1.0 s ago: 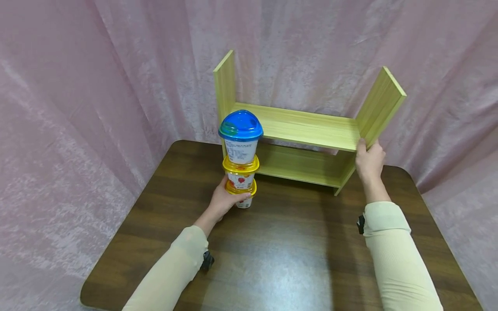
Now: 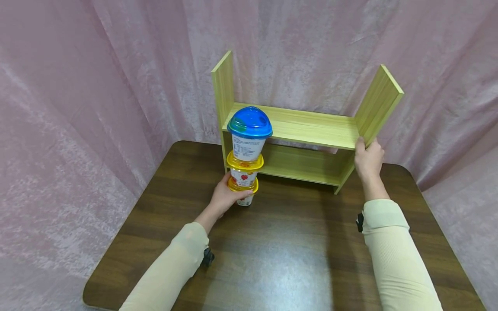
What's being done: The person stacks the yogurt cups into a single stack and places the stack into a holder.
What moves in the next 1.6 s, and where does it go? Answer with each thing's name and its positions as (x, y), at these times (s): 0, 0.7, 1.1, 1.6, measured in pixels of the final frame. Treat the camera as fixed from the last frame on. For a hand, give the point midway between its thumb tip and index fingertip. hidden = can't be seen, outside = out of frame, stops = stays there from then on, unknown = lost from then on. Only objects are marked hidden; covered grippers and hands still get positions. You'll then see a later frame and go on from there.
yogurt cup with yellow lid: (244, 193) (249, 191) (253, 190) (262, 187)
yogurt cup with yellow lid: (245, 169) (252, 167) (256, 166) (266, 162)
yogurt cup with blue lid: (249, 134) (258, 131) (262, 129) (273, 123)
left hand: (243, 180) (249, 178) (253, 177) (263, 174)

